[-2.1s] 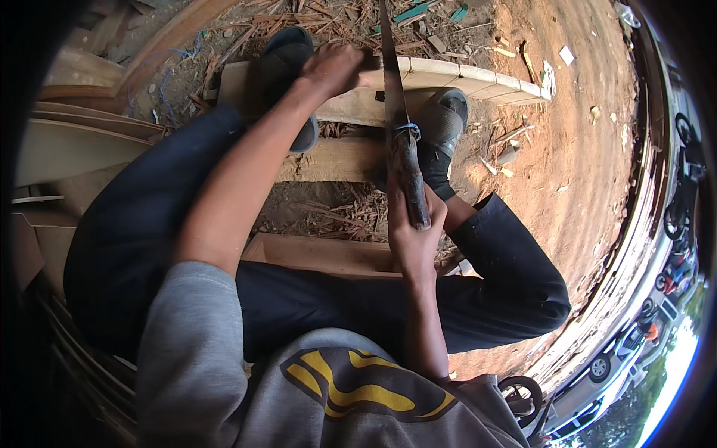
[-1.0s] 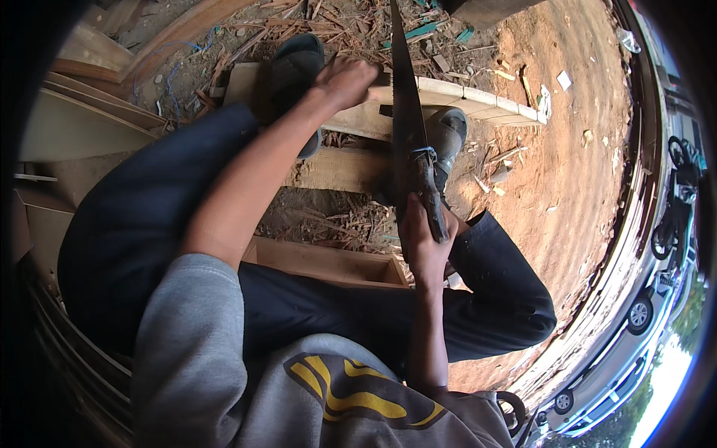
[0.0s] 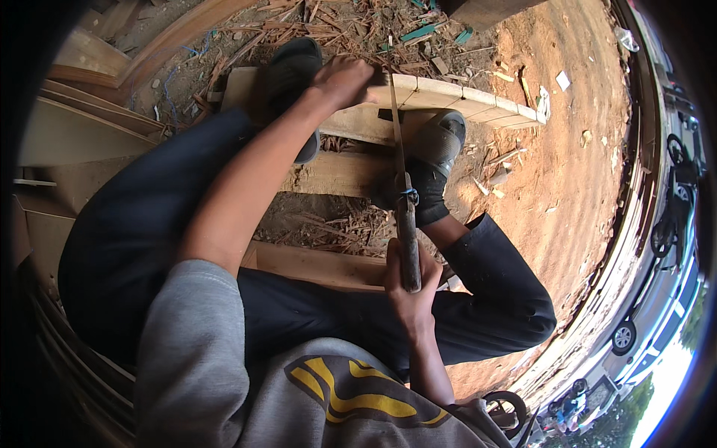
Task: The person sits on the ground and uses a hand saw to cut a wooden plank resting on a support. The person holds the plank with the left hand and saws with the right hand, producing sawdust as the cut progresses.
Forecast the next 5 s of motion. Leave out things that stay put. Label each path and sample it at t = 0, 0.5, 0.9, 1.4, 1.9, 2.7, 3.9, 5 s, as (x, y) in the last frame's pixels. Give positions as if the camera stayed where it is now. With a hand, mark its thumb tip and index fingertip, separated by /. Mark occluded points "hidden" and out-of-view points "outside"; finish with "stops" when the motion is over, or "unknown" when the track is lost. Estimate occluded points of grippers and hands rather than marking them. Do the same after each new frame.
hand saw with dark wooden handle: (401, 166) (400, 157) (426, 127) (409, 122) (410, 123) (407, 122) (405, 115) (405, 158)
left hand: (371, 99)/(360, 81) (360, 94)/(361, 83) (370, 97)/(365, 76) (371, 81)/(365, 76) (373, 68)/(371, 65) (362, 73)/(356, 78) stops
right hand: (390, 249)/(391, 243) (396, 240)/(394, 243) (424, 205)/(418, 210) (407, 199)/(402, 201) (410, 201)/(403, 204) (405, 198)/(398, 204) (405, 193)/(398, 198) (399, 240)/(398, 244)

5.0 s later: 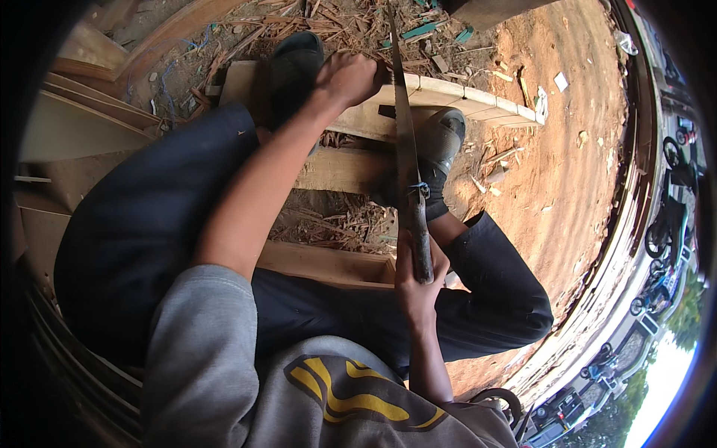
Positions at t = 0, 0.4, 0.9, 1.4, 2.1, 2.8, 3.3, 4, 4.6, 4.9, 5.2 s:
hand saw with dark wooden handle: (408, 157) (406, 136) (406, 139) (412, 127) (410, 151) (410, 176) (408, 143) (413, 154) (406, 114) (410, 131) (416, 160)
left hand: (361, 73)/(362, 79) (375, 82)/(359, 77) (377, 100)/(362, 74) (375, 96)/(359, 70) (374, 97)/(361, 74) (376, 98)/(362, 75) (372, 95)/(362, 76) (375, 99)/(358, 75) (370, 94)/(359, 71) (372, 94)/(362, 71) (376, 98)/(359, 73)
right hand: (401, 238)/(400, 242) (405, 211)/(411, 216) (402, 215)/(400, 219) (412, 216)/(408, 220) (405, 232)/(405, 239) (406, 257)/(406, 262) (407, 224)/(407, 226) (414, 238)/(418, 240) (408, 191)/(405, 206) (412, 200)/(409, 209) (418, 241)/(414, 245)

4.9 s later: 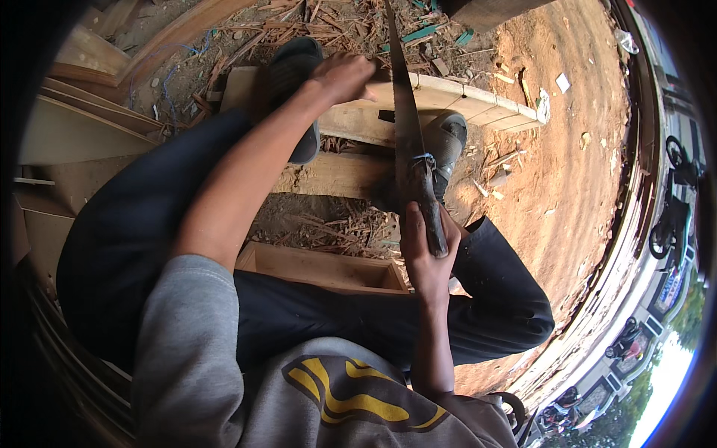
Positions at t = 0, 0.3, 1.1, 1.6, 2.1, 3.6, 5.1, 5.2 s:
hand saw with dark wooden handle: (409, 134) (415, 164) (409, 147) (404, 131) (412, 188) (409, 177) (408, 157) (413, 171)
right hand: (411, 205)/(409, 214) (417, 247)/(414, 250) (412, 227)/(409, 238) (406, 211)/(402, 220) (409, 263)/(407, 270) (409, 262)/(407, 266) (413, 229)/(406, 236) (415, 241)/(409, 247)

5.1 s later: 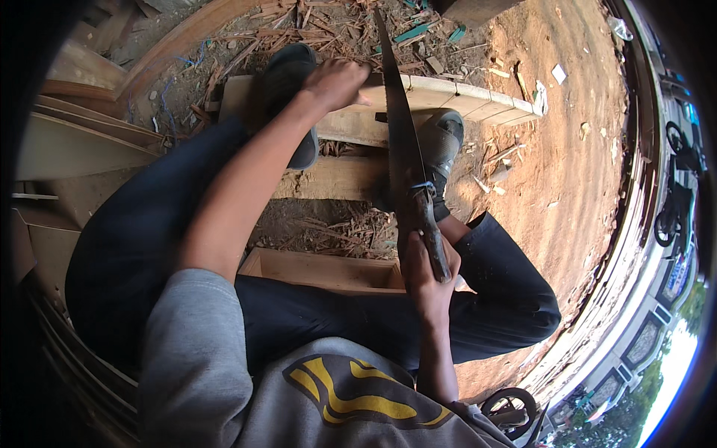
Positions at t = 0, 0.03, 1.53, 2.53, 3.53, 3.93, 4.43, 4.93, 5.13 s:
hand saw with dark wooden handle: (406, 157) (412, 170) (409, 180) (399, 113) (411, 168) (407, 171) (460, 201) (431, 165) (414, 158)
left hand: (367, 100)/(354, 74) (369, 100)/(356, 74) (367, 100)/(349, 72) (369, 104)/(352, 75) (369, 102)/(354, 76) (370, 99)/(356, 71) (389, 98)/(367, 74) (375, 106)/(366, 80) (356, 151)/(372, 86)
right hand: (414, 229)/(408, 235) (416, 240)/(410, 247) (402, 256)/(404, 258) (404, 202)/(401, 208) (415, 243)/(411, 245) (410, 251)/(407, 250) (457, 293)/(452, 301) (434, 242)/(428, 248) (414, 227)/(408, 232)

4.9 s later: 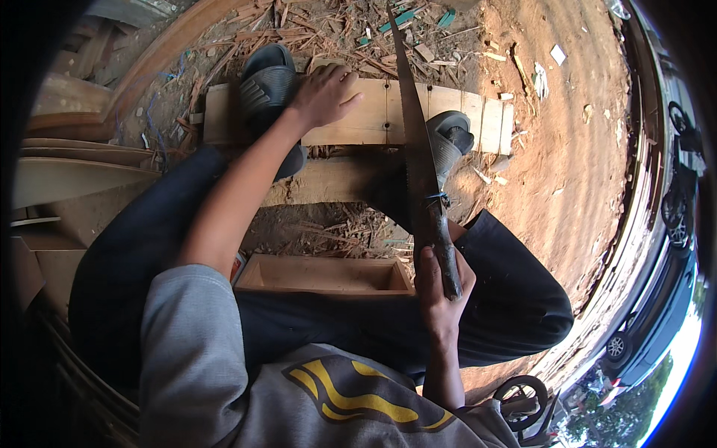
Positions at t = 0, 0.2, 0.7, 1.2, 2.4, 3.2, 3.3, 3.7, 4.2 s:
hand saw with dark wooden handle: (421, 166) (403, 158) (399, 161) (387, 163) (386, 163) (382, 152) (382, 157) (381, 163) (380, 144)
left hand: (362, 102)/(351, 76) (346, 151)/(357, 82) (334, 138)/(358, 88) (338, 133)/(353, 93) (341, 134)/(353, 98) (340, 136)/(339, 120) (337, 135)/(336, 119) (335, 128)/(337, 111) (337, 128)/(344, 107)
right hand: (426, 249)/(421, 255) (406, 232)/(401, 237) (404, 231)/(400, 239) (397, 229)/(394, 239) (395, 233)/(390, 241) (389, 220)/(386, 227) (388, 223)/(385, 229) (388, 227)/(385, 233) (390, 216)/(387, 225)

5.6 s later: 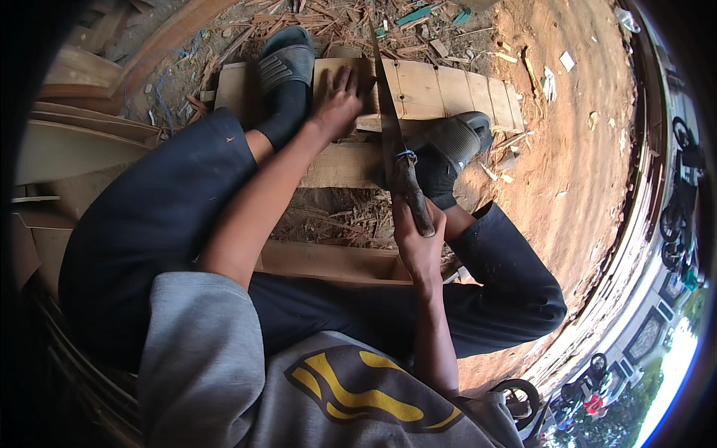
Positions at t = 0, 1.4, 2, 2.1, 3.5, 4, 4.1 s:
hand saw with dark wooden handle: (392, 131) (395, 133) (387, 139) (387, 140) (395, 138) (387, 136) (394, 115)
right hand: (399, 202)/(397, 212) (397, 197)/(395, 209) (395, 203)/(393, 214) (395, 204)/(394, 216) (397, 198)/(395, 209) (397, 199)/(393, 208) (399, 182)/(396, 192)

